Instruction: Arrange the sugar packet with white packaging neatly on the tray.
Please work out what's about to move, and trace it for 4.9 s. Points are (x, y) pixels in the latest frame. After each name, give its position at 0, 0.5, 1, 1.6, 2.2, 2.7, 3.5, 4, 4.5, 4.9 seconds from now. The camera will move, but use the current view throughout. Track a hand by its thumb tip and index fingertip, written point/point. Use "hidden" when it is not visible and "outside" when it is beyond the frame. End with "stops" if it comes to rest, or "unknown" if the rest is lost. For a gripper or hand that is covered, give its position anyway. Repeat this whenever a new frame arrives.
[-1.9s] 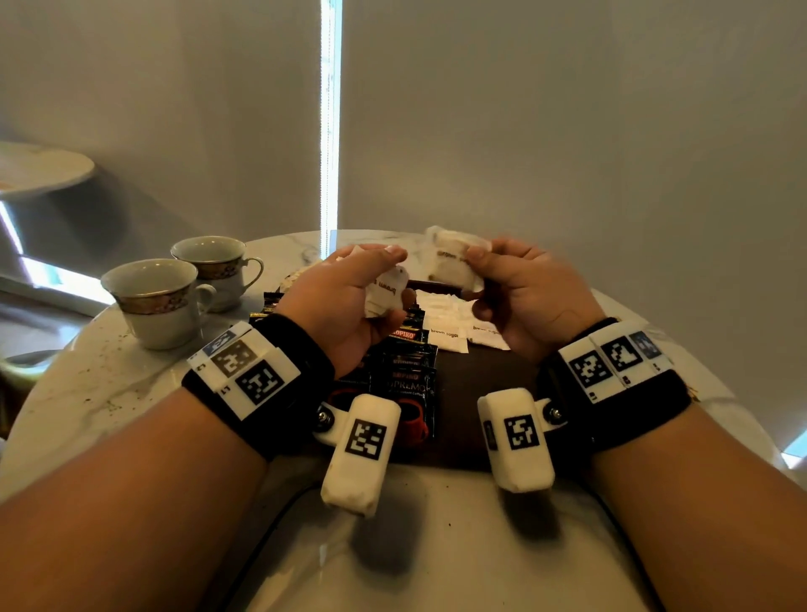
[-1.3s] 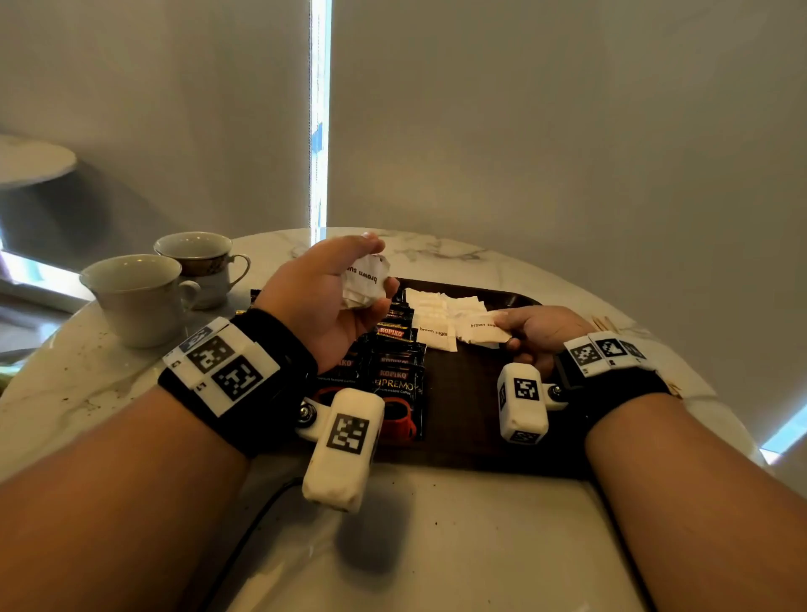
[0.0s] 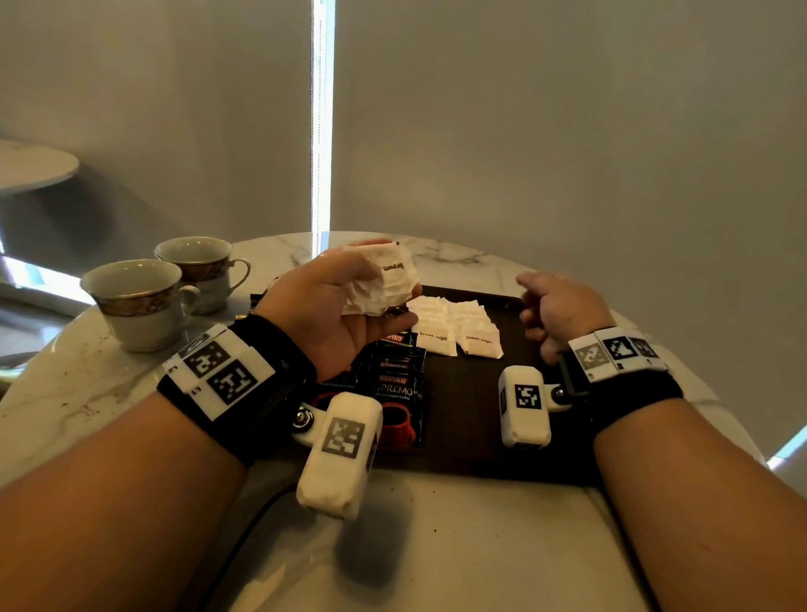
white sugar packet: (387, 271) (407, 269) (442, 284) (411, 283) (440, 330) (434, 341) (437, 351) stops
white sugar packet: hidden hidden (375, 296) (373, 303) (366, 289) (367, 288) (373, 291) (405, 277) (424, 276) (436, 285)
left hand: (380, 277)/(400, 250) (398, 269)/(395, 255) (380, 281)/(385, 263) (393, 276)/(393, 263) (369, 276)/(376, 251) (368, 273)/(376, 251) (367, 284)/(389, 257) (397, 280)/(402, 261) (391, 277)/(398, 266) (407, 263)/(406, 271)
right hand: (519, 272)/(520, 285) (421, 277)/(426, 274) (439, 271)/(435, 257) (425, 276)/(423, 270) (461, 324)/(448, 319) (453, 342)/(445, 330) (457, 334)/(453, 330) (454, 256)/(441, 277) (437, 283)/(437, 276) (436, 272)/(424, 264)

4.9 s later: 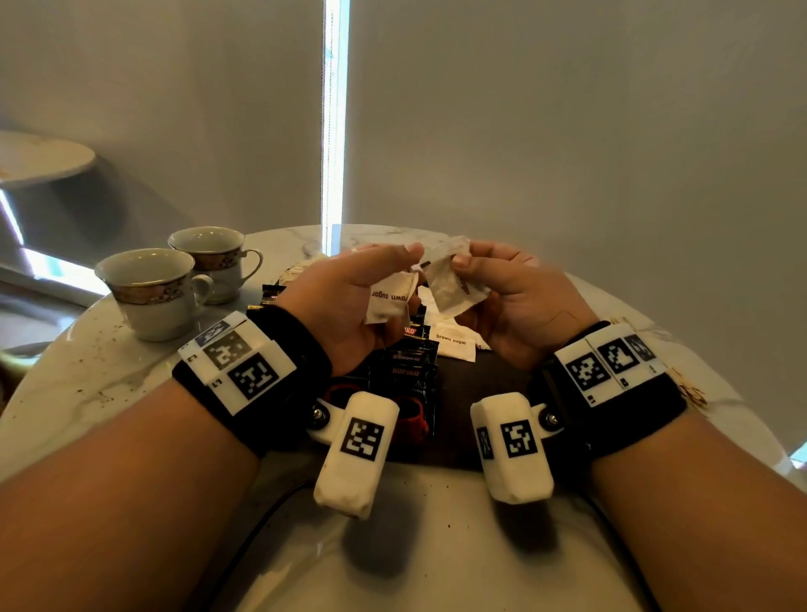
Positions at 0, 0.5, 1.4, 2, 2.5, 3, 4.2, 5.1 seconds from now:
white sugar packet: (451, 276) (426, 273) (511, 265) (501, 339) (498, 344) stops
white sugar packet: (390, 297) (387, 296) (382, 284) (382, 285) (388, 284) (425, 266) (425, 273) (416, 274)
left hand: (424, 252)/(421, 261) (412, 259)/(408, 251) (394, 233)/(404, 246) (393, 237)/(403, 249) (382, 274)/(410, 250) (413, 260)/(416, 252) (413, 266)/(405, 254) (401, 239)/(402, 251)
right hand: (452, 263)/(439, 254) (448, 266)/(445, 264) (528, 258)/(522, 261) (506, 327)/(511, 340) (506, 328)/(510, 340) (496, 238)/(486, 259) (430, 277)/(429, 266) (446, 258)/(431, 268)

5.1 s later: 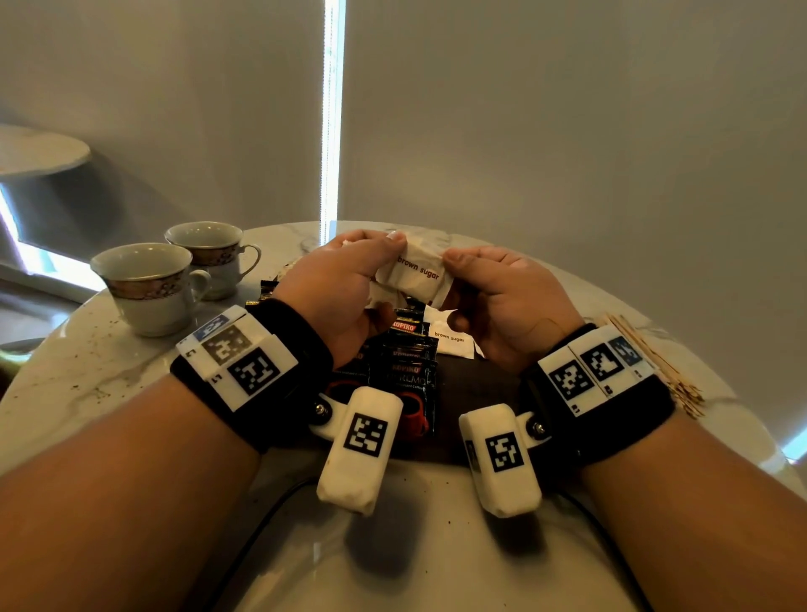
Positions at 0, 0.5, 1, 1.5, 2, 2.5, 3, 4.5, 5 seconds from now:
white sugar packet: (417, 270) (470, 295) (458, 337) (456, 342) stops
white sugar packet: hidden (377, 276) (378, 277) (380, 280) (381, 283) (383, 284) (415, 268) (433, 265) (433, 278)
left hand: (402, 235)/(403, 247) (390, 230)/(397, 244) (395, 237)/(401, 247) (398, 245)/(403, 250) (401, 248)/(404, 253) (386, 264)/(408, 256) (414, 274)/(419, 265) (409, 257)/(400, 246) (415, 249)/(407, 253)
right hand: (446, 255)/(432, 265) (490, 288)/(480, 299) (472, 325)/(466, 331) (468, 333)/(463, 330) (474, 334)/(462, 330) (477, 324)/(471, 321) (480, 255)/(469, 265) (446, 255)/(447, 257) (445, 260)/(441, 257)

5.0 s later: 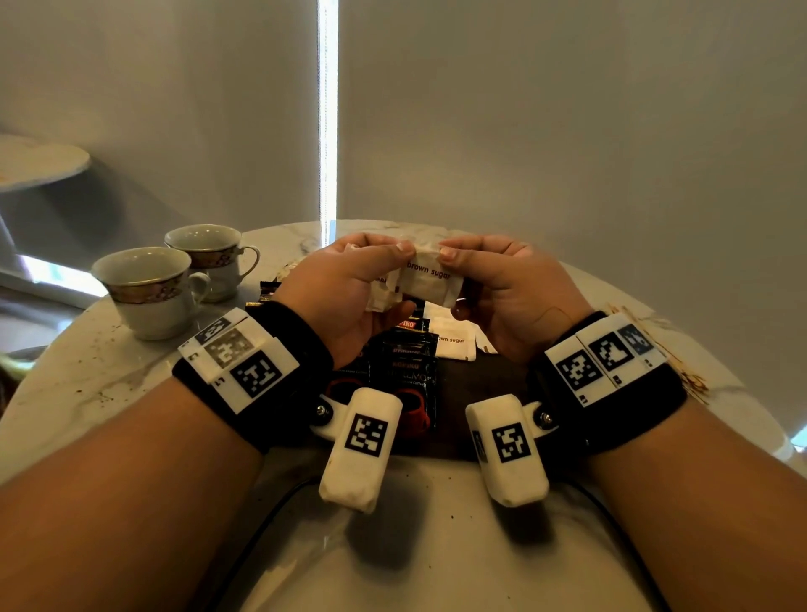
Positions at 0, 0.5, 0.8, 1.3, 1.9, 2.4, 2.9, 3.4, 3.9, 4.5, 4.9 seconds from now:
white sugar packet: (429, 274) (506, 259) (508, 326) (505, 341) (500, 350) stops
white sugar packet: hidden (377, 278) (377, 280) (377, 281) (377, 280) (392, 277) (417, 261) (450, 266) (437, 277) (427, 278) (457, 259)
white sugar packet: hidden hidden hidden hidden hidden hidden hidden (390, 293) (388, 296) (381, 292) (375, 285)
left hand: (411, 245)/(404, 250) (393, 246)/(405, 241) (393, 247)/(404, 244) (394, 250)/(405, 247) (390, 253)/(406, 248) (388, 273)/(422, 246) (416, 263)/(408, 255) (398, 277)/(423, 253) (419, 266)/(412, 258) (406, 246)/(398, 254) (398, 239)/(396, 248)
right hand: (442, 256)/(437, 252) (516, 252)/(510, 255) (516, 314)/(509, 317) (509, 329)/(498, 330) (511, 327)/(506, 327) (515, 271)/(514, 273) (432, 275)/(442, 269) (469, 252)/(463, 244) (441, 247)/(434, 254) (442, 259)/(440, 265) (477, 250)/(473, 254)

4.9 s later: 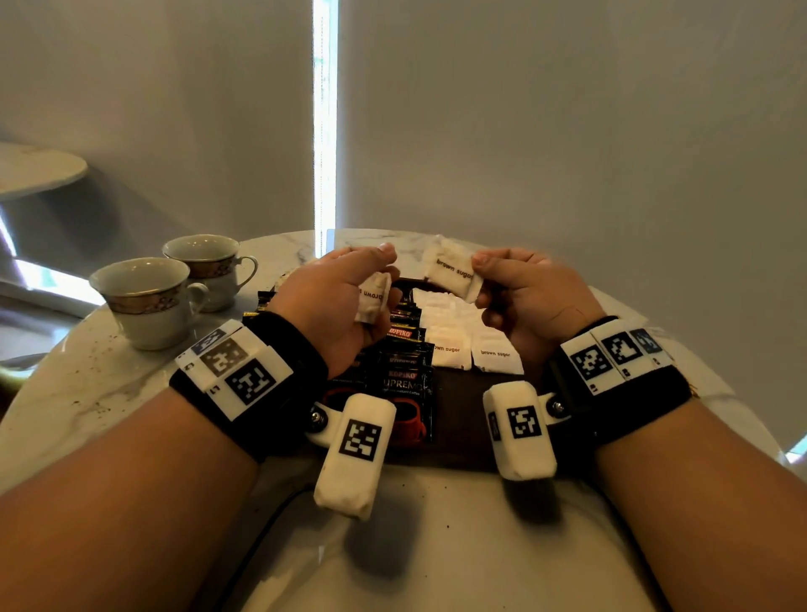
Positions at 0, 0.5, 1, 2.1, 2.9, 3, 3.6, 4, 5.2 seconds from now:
bunch of white sugar packets: (372, 297) (371, 297) (369, 288) (392, 307) (389, 307) (388, 306) (391, 303) (389, 306) (380, 301)
white sugar packet: (453, 269) (457, 345) (455, 354) (453, 363) stops
white sugar packet: (372, 295) (372, 295) (369, 288) (411, 277) (428, 272) (426, 270) (465, 281) (437, 278) (412, 288)
left hand: (395, 250)/(393, 259) (393, 250)/(393, 260) (373, 264)/(392, 251) (417, 257)/(411, 262) (414, 266)/(403, 263) (412, 265)/(399, 260) (419, 252)/(420, 271) (418, 277)/(414, 265) (396, 249)/(400, 261)
right hand: (471, 261)/(467, 265) (474, 334)/(467, 334) (475, 342)/(463, 340) (440, 263)/(435, 277) (444, 276)/(448, 270) (439, 279)/(441, 273) (467, 256)/(457, 244) (448, 253)/(435, 256) (434, 271)/(436, 275)

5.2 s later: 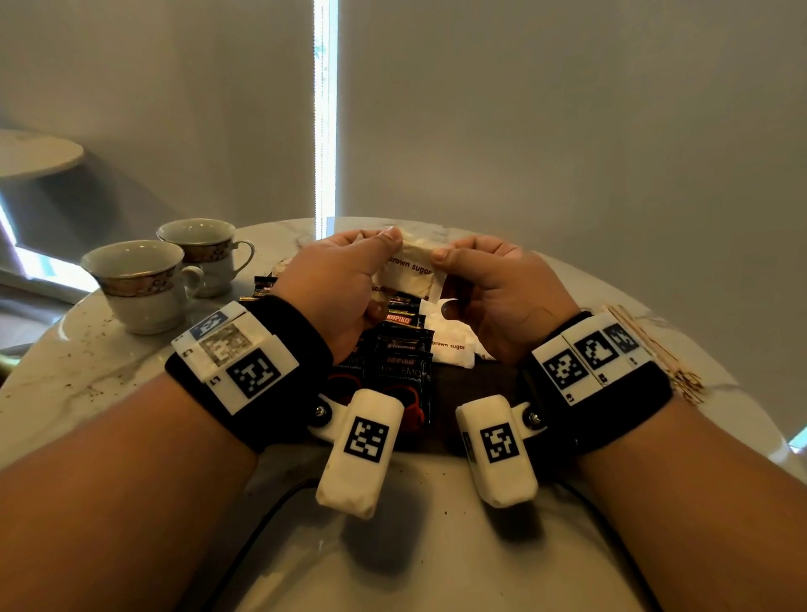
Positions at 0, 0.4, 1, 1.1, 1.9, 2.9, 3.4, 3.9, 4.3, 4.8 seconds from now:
bunch of white sugar packets: (378, 285) (369, 271) (364, 273) (364, 273) (364, 278) (381, 276) (391, 291) stops
white sugar packet: (411, 269) (516, 224) (503, 344) (503, 346) (499, 351) stops
white sugar packet: hidden (369, 271) (364, 273) (364, 273) (364, 278) (382, 273) (420, 258) (422, 257) (449, 279) (433, 268)
left hand: (395, 232)/(400, 244) (390, 229)/(388, 237) (386, 230)/(389, 234) (387, 230)/(392, 234) (387, 234)/(392, 239) (381, 258)/(403, 236) (423, 244)/(413, 243) (409, 234)/(410, 246) (432, 238)/(432, 262) (415, 260)/(412, 251)
right hand: (434, 254)/(436, 259) (528, 225)/(525, 220) (515, 329)/(515, 327) (517, 329)/(520, 326) (510, 333)/(512, 339) (492, 256)/(492, 262) (423, 279)/(418, 275) (436, 264)/(447, 263) (444, 253)/(428, 248) (443, 255)/(437, 256)

